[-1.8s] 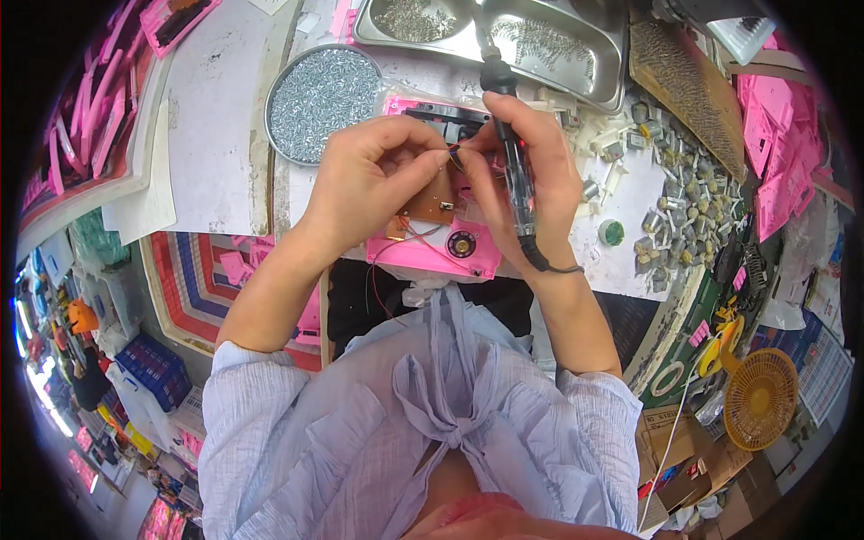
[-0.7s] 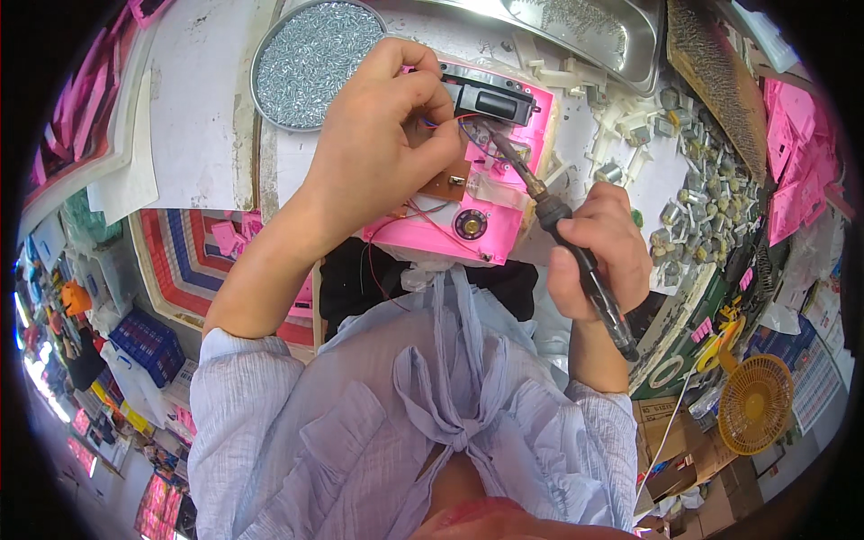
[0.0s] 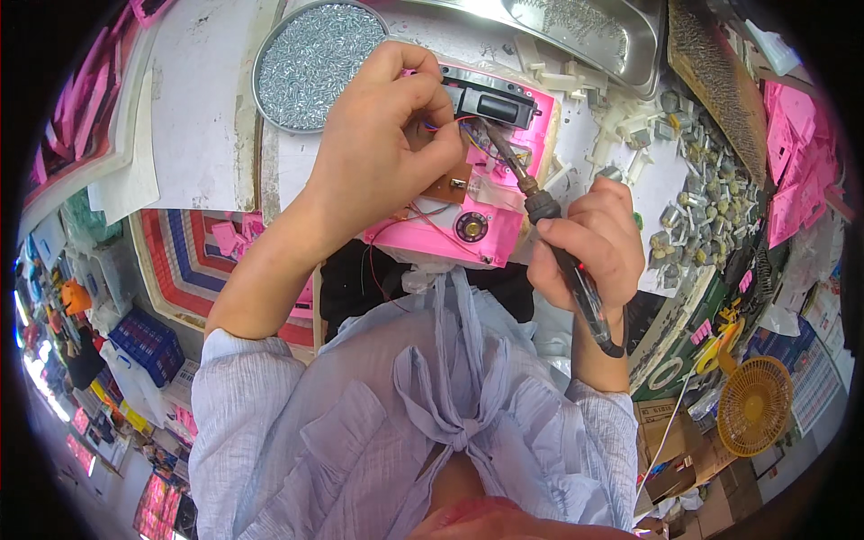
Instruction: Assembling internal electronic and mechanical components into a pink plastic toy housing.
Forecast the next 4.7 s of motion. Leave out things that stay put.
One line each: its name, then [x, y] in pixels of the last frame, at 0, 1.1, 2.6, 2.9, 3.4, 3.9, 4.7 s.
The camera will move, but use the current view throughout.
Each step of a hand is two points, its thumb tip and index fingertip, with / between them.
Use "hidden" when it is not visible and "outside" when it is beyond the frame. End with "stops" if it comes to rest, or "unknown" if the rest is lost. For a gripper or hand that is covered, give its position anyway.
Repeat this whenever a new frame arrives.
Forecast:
black soldering iron: [547, 216] [554, 215] [571, 227] [592, 234] [633, 243] [632, 197] [554, 273]
thin white speaker wires: [433, 211] [433, 211] [433, 211] [433, 211] [463, 196] [490, 184] [473, 210]
left hand: [441, 127]/[438, 122] [452, 132]/[438, 121] [455, 123]/[443, 112] [454, 124]/[441, 113] [484, 194]/[498, 180] [478, 184]/[484, 174] [460, 206]/[474, 196]
right hand: [538, 231]/[544, 221] [548, 233]/[556, 220] [565, 247]/[578, 231] [587, 258]/[603, 241] [624, 268]/[649, 250] [596, 236]/[629, 202] [558, 289]/[561, 278]

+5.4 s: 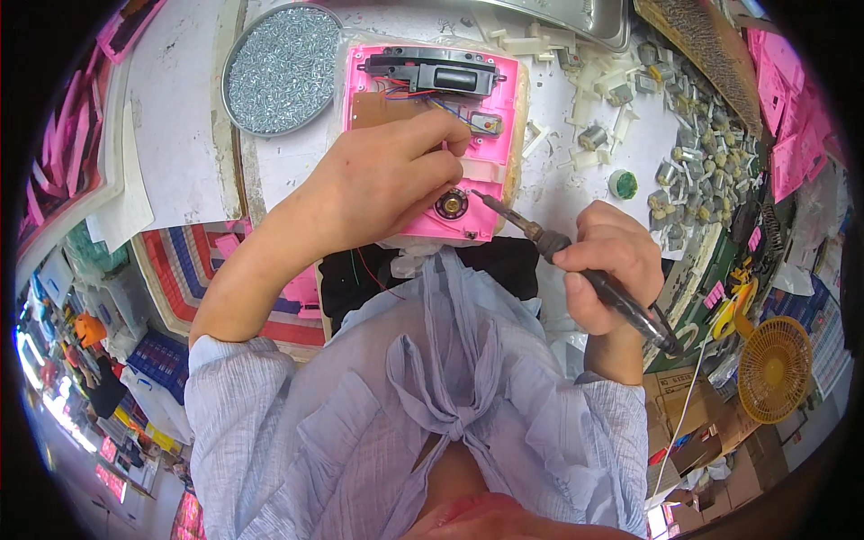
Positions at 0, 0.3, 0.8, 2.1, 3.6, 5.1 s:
black soldering iron: [556, 247] [562, 249] [552, 247] [538, 239] [559, 245] [745, 306]
left hand: [437, 186]/[450, 174] [436, 190]/[447, 175] [434, 190]/[442, 176] [432, 200]/[445, 184] [440, 191]/[447, 173] [421, 178]/[433, 160]
right hand: [564, 270]/[565, 256] [572, 270]/[571, 255] [563, 270]/[563, 253] [545, 257]/[543, 245] [568, 268]/[570, 253] [754, 325]/[754, 310]

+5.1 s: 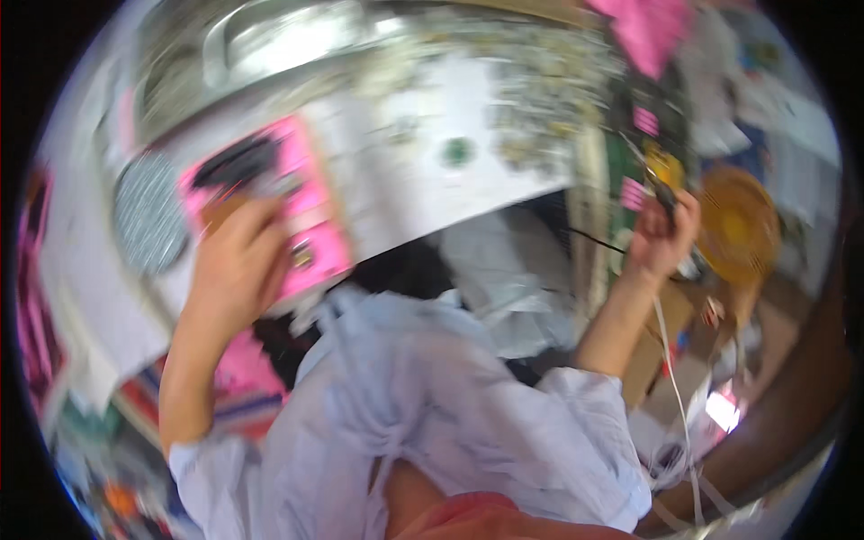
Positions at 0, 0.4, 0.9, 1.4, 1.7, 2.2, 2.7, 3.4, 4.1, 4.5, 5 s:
black soldering iron: [663, 193] [702, 174] hidden hidden hidden hidden hidden hidden hidden hidden hidden
pink plastic back cover: hidden hidden hidden hidden hidden hidden hidden hidden [677, 10] [476, 120] [238, 210]
left hand: [281, 247]/[281, 229] [275, 254]/[277, 238] [279, 276]/[286, 244] [280, 230]/[278, 199] [279, 224]/[276, 200] [293, 203]/[295, 175] [295, 196]/[297, 174] [278, 185]/[271, 177] [289, 166]/[281, 147] [251, 167]/[217, 78] [220, 244]/[232, 208]
right hand: [682, 206]/[675, 191] [702, 154]/[699, 154] [565, 131]/[559, 114] [305, 180]/[331, 170] [308, 179]/[333, 168] [328, 165]/[343, 164] [328, 165]/[346, 165] [402, 46]/[403, 41] [705, 3]/[708, 3] [694, 194]/[637, 74] [320, 236]/[327, 125]

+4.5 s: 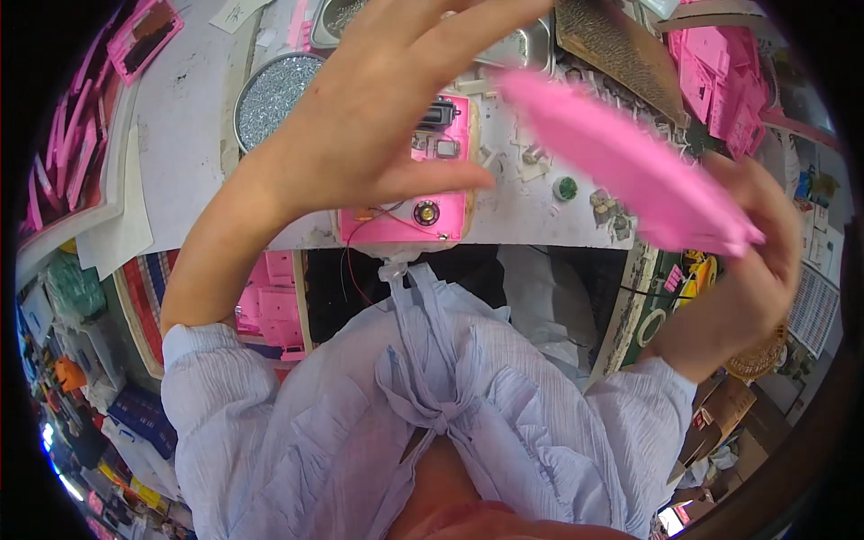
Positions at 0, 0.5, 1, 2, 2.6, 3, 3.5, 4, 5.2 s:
pink plastic back cover: [628, 165] [399, 143] [417, 156] [404, 163] stops
left hand: [473, 113]/[515, 43] [371, 161]/[382, 141] [396, 182]/[393, 141] [362, 212]/[341, 168] [283, 119]/[278, 120] [352, 122]/[342, 119] [341, 118]/[329, 110] [269, 113]/[261, 112] [435, 213]/[430, 200]
right hand: [739, 243]/[723, 173] [460, 199]/[501, 118] [463, 213]/[488, 158] [448, 207]/[440, 153] [309, 77]/[314, 66] [362, 49]/[366, 43] [464, 100]/[461, 92] [305, 77]/[311, 72] [468, 167]/[468, 159]

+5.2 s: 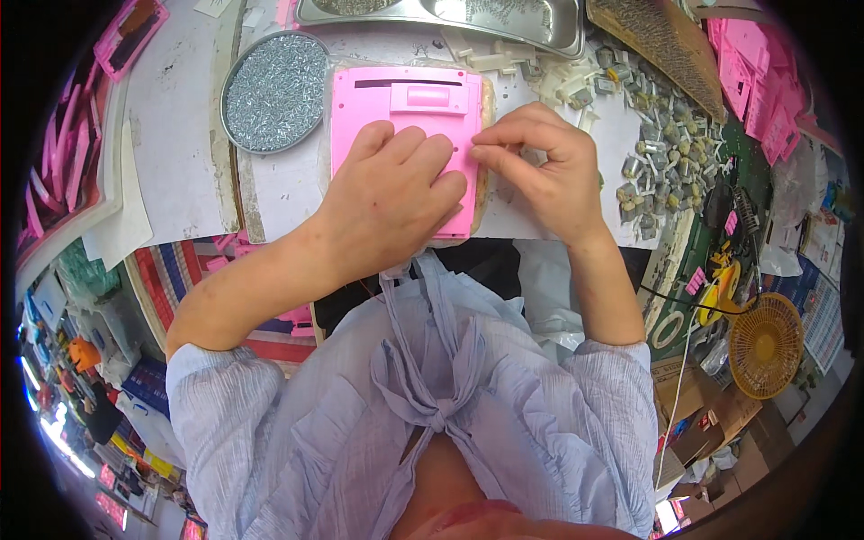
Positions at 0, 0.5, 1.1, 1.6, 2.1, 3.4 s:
gray electric screwdriver: hidden hidden outside [636, 230] [678, 223] [578, 362]
small silver screw: hidden hidden [397, 181] [361, 199] [401, 170] hidden
left hand: [442, 205]/[436, 191] [265, 101]/[249, 96] [378, 185]/[381, 173] [412, 198]/[407, 187] [286, 91]/[280, 86] [426, 198]/[434, 183]
right hand: [480, 156]/[480, 146] [477, 155]/[472, 129] unknown

